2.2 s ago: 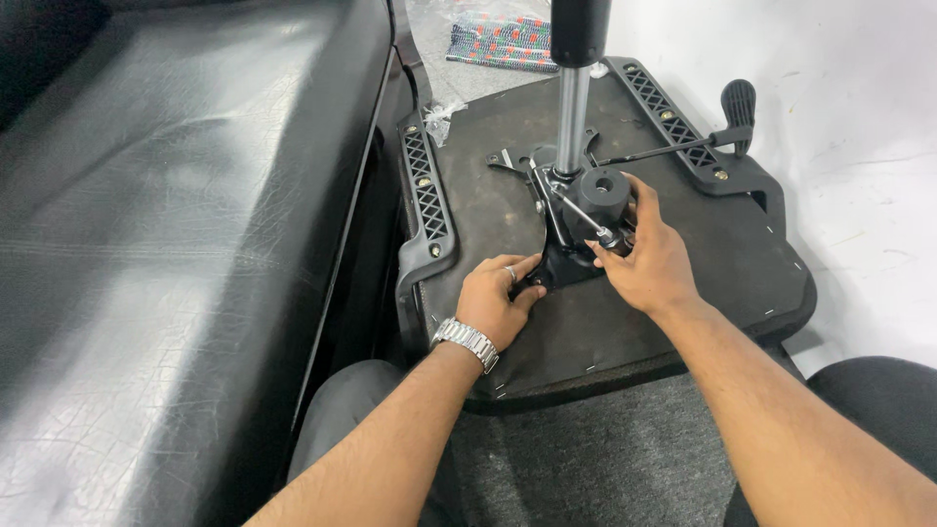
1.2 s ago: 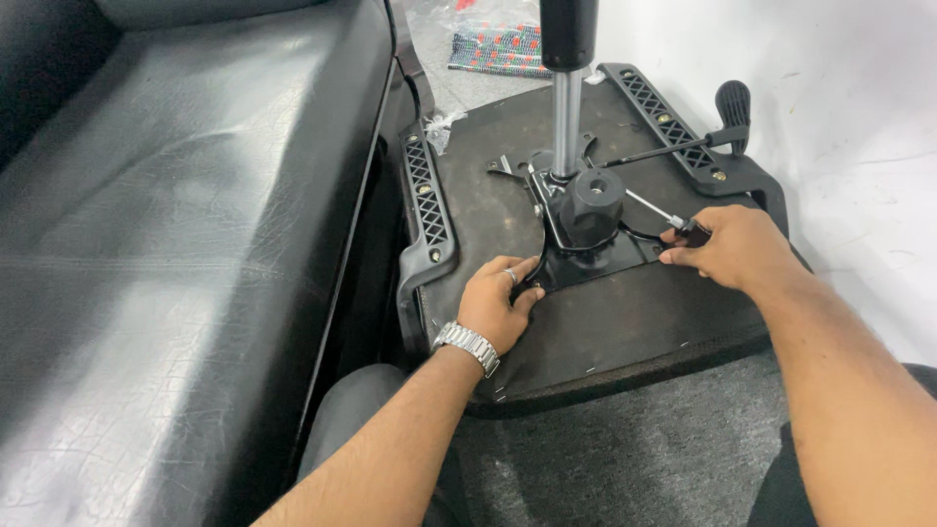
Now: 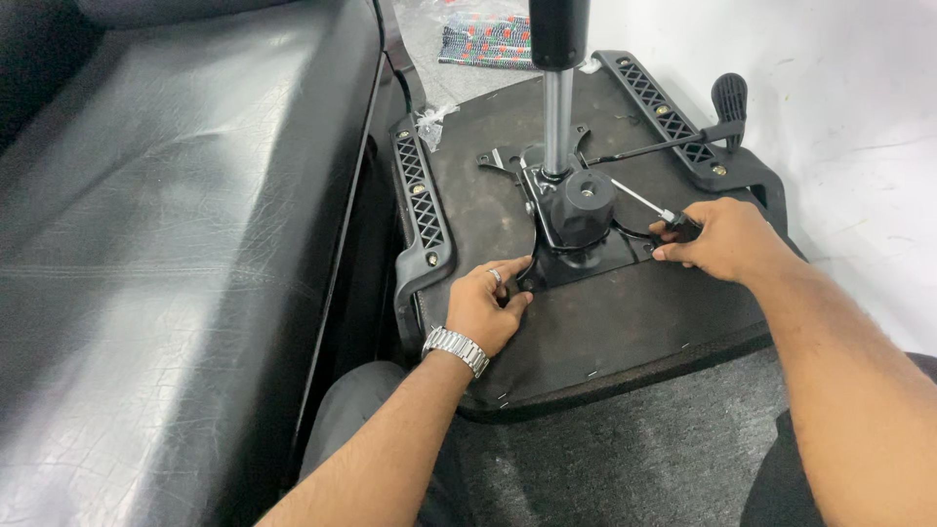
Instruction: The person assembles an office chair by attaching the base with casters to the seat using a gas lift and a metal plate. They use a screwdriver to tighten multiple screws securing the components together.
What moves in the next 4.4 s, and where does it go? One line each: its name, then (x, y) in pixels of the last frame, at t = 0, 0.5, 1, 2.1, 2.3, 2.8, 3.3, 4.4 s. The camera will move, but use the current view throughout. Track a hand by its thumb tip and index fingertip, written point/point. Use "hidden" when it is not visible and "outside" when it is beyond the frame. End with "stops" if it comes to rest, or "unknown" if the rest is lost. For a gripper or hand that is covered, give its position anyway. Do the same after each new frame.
black-handled screwdriver: (668, 217) (673, 210) (669, 206) (659, 210) (658, 216) (650, 205) stops
left hand: (527, 300)/(528, 257) (533, 304)/(534, 263) (537, 305)/(535, 266) (536, 302)/(531, 263) (531, 297)/(529, 266) (518, 274)/(518, 255) (539, 303)/(529, 252) (541, 305)/(531, 256)
right hand: (659, 258)/(665, 239) (660, 253)/(659, 235) (658, 241)/(659, 236) (654, 241)/(657, 239) (648, 237)/(661, 235) (637, 228)/(657, 233) (657, 244)/(653, 238) (653, 238)/(657, 231)

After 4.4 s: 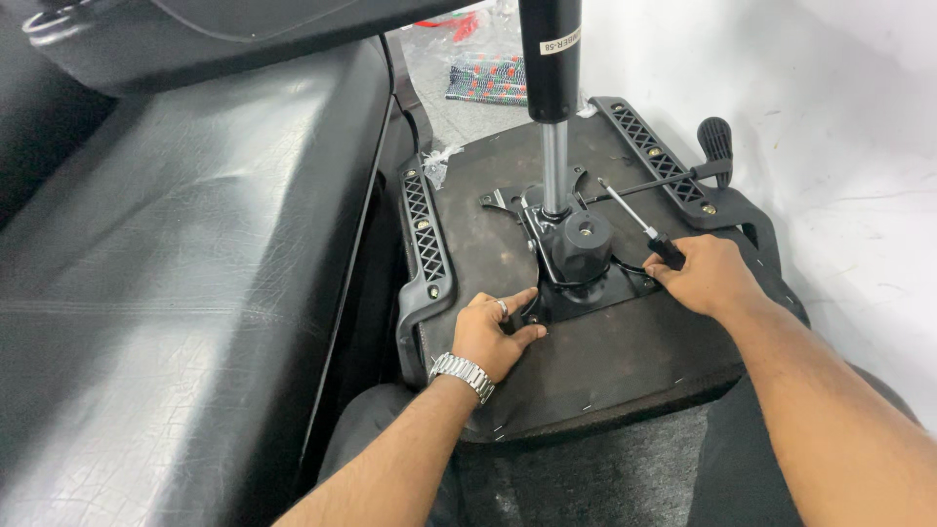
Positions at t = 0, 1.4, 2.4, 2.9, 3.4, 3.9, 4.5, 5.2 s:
black-handled screwdriver: (653, 236) (5, 482) outside outside outside outside outside outside
chair base with gas lift and metal mounting plate: (555, 167) (525, 155) stops
brass screw: hidden hidden hidden hidden hidden hidden outside (5, 427)
left hand: (542, 336)/(533, 288) outside/(54, 437) outside outside outside outside outside outside
right hand: (652, 272)/(655, 265) (15, 515)/outside outside outside outside outside outside (4, 406)/(9, 394)

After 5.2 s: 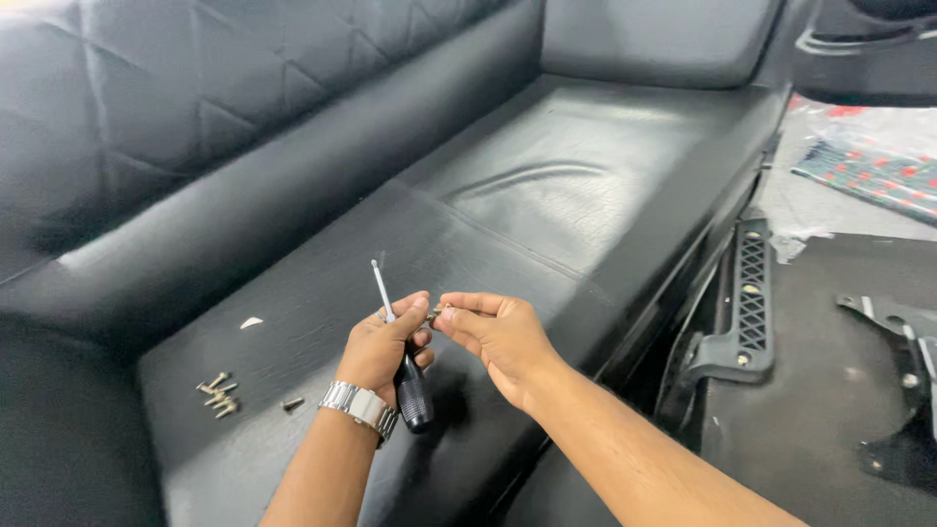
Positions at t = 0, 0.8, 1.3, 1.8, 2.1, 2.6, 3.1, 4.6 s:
black-handled screwdriver: (400, 348) (762, 380) (823, 474) (816, 472) (816, 473) (806, 466) (808, 452) (814, 443)
brass screw: (436, 312) (841, 363) outside outside outside outside outside outside
brass screw: (426, 322) (813, 368) hidden hidden hidden hidden hidden hidden
left hand: (422, 299)/(427, 299) (825, 351)/(824, 359) (869, 456)/(863, 453) (866, 462)/(842, 448) (870, 462)/(848, 452) (842, 453)/(836, 445) (850, 433)/(838, 440) (854, 449)/(840, 449)
right hand: (449, 312)/(442, 302) (863, 373)/(852, 358) outside outside outside outside outside outside

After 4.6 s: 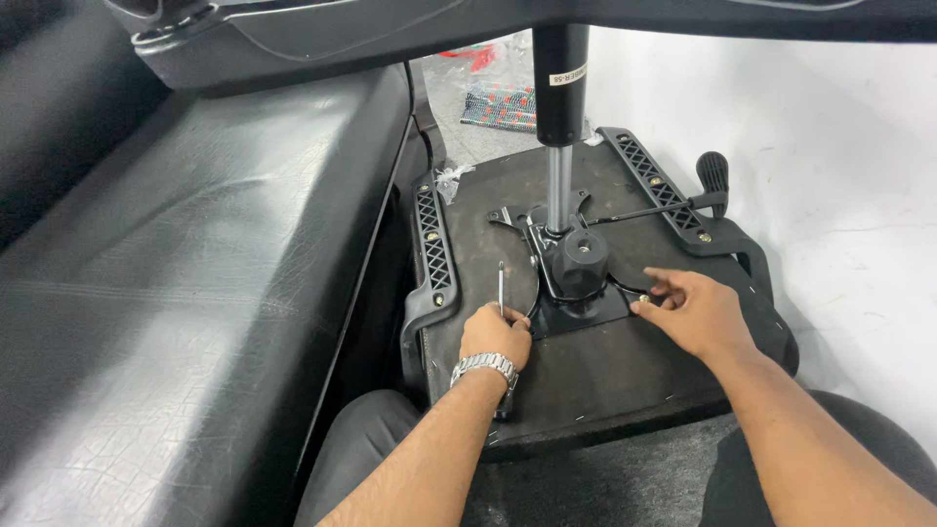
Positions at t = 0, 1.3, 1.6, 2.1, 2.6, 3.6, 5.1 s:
black-handled screwdriver: (501, 331) (510, 339) (507, 314) (482, 310) (487, 307) stops
brass screw: hidden (534, 301) (585, 250) (606, 148) (593, 182) hidden hidden
left hand: (523, 322)/(518, 326) (520, 281)/(533, 283) (502, 257)/(520, 274) (515, 303)/(487, 295) (515, 314)/(503, 318) stops
right hand: (635, 308)/(649, 274) (533, 312)/(530, 303) (594, 255)/(597, 242) (606, 150)/(614, 137) (594, 185)/(596, 176) (593, 169)/(599, 172) (591, 184)/(602, 178)

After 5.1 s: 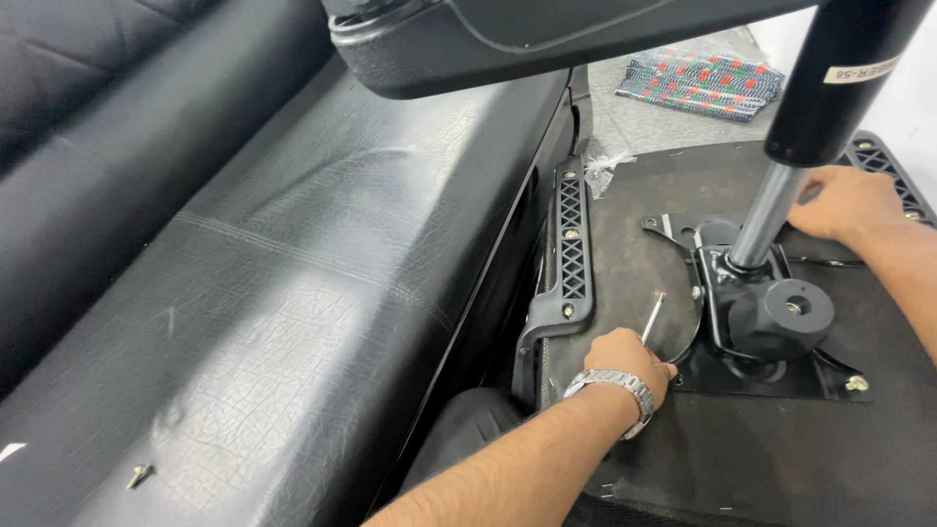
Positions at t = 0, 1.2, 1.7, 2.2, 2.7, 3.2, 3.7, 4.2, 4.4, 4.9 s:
black-handled screwdriver: (640, 350) (636, 350) (604, 357) (615, 376) (608, 374) (593, 378) (599, 378) (545, 348) (489, 344) (228, 370)
brass screw: (139, 476) (139, 476) (139, 476) (139, 476) (139, 476) (139, 476) (139, 476) (139, 476) (139, 476) (191, 450)
left hand: (674, 371)/(650, 371) (675, 368)/(646, 363) (604, 318)/(630, 347) (599, 334)/(626, 360) (593, 336)/(627, 359) (587, 347)/(603, 348) (603, 364)/(606, 354) (548, 311)/(568, 343) (498, 286)/(518, 315) (250, 349)/(239, 348)
right hand: (788, 214)/(806, 207) (837, 305)/(851, 284) (631, 409)/(652, 349) (620, 427)/(633, 363) (617, 424)/(630, 364) (611, 437)/(615, 378) (609, 434)/(619, 387) (561, 405)/(572, 376) (501, 368)/(500, 347) (254, 434)/(252, 382)

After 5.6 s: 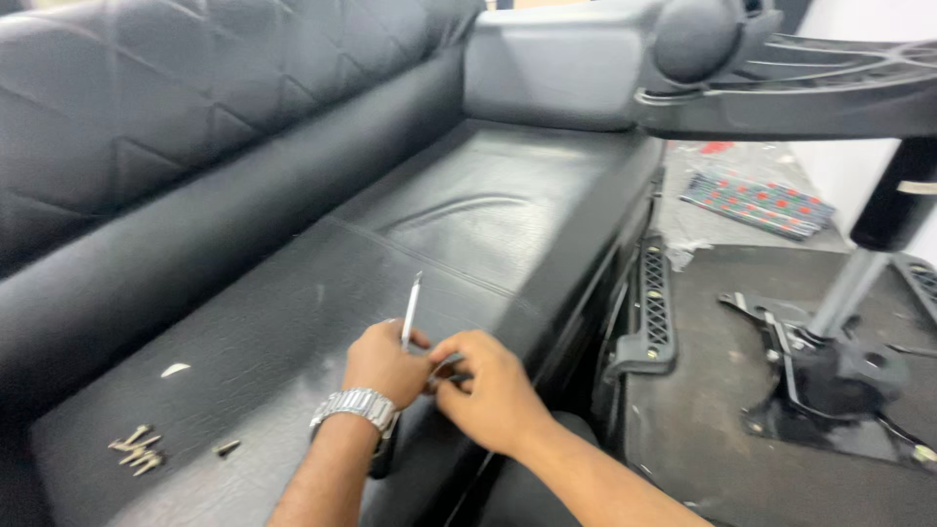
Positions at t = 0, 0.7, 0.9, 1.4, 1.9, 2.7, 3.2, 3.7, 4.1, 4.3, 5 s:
black-handled screwdriver: (401, 359) (676, 416) (682, 423) (691, 414) (692, 415) (688, 416) (696, 403) (703, 404) (686, 410) (678, 414) (677, 412)
chair base with gas lift and metal mounting plate: (846, 293) (846, 293) (846, 293) (846, 293) (846, 293) (846, 293) (846, 293) (813, 299) (800, 311) (789, 311) (789, 311)
brass screw: (433, 379) (802, 440) (793, 435) (758, 417) (745, 419) (743, 422) hidden hidden hidden (782, 432) (724, 426)
left hand: (431, 357)/(423, 346) (714, 440)/(691, 416) (710, 442)/(691, 403) (719, 430)/(707, 410) (715, 432)/(707, 415) (711, 434)/(706, 415) (717, 412)/(709, 415) (718, 409)/(714, 411) (712, 421)/(709, 420) (697, 426)/(699, 414) (704, 432)/(694, 423)
right hand: (433, 387)/(435, 355) (778, 443)/(779, 427) (776, 429)/(773, 417) (749, 415)/(746, 404) (735, 422)/(729, 409) (731, 429)/(732, 418) (857, 471)/(846, 470) (859, 459)/(876, 438) (856, 469)/(854, 452) (774, 433)/(771, 426) (721, 435)/(712, 425)

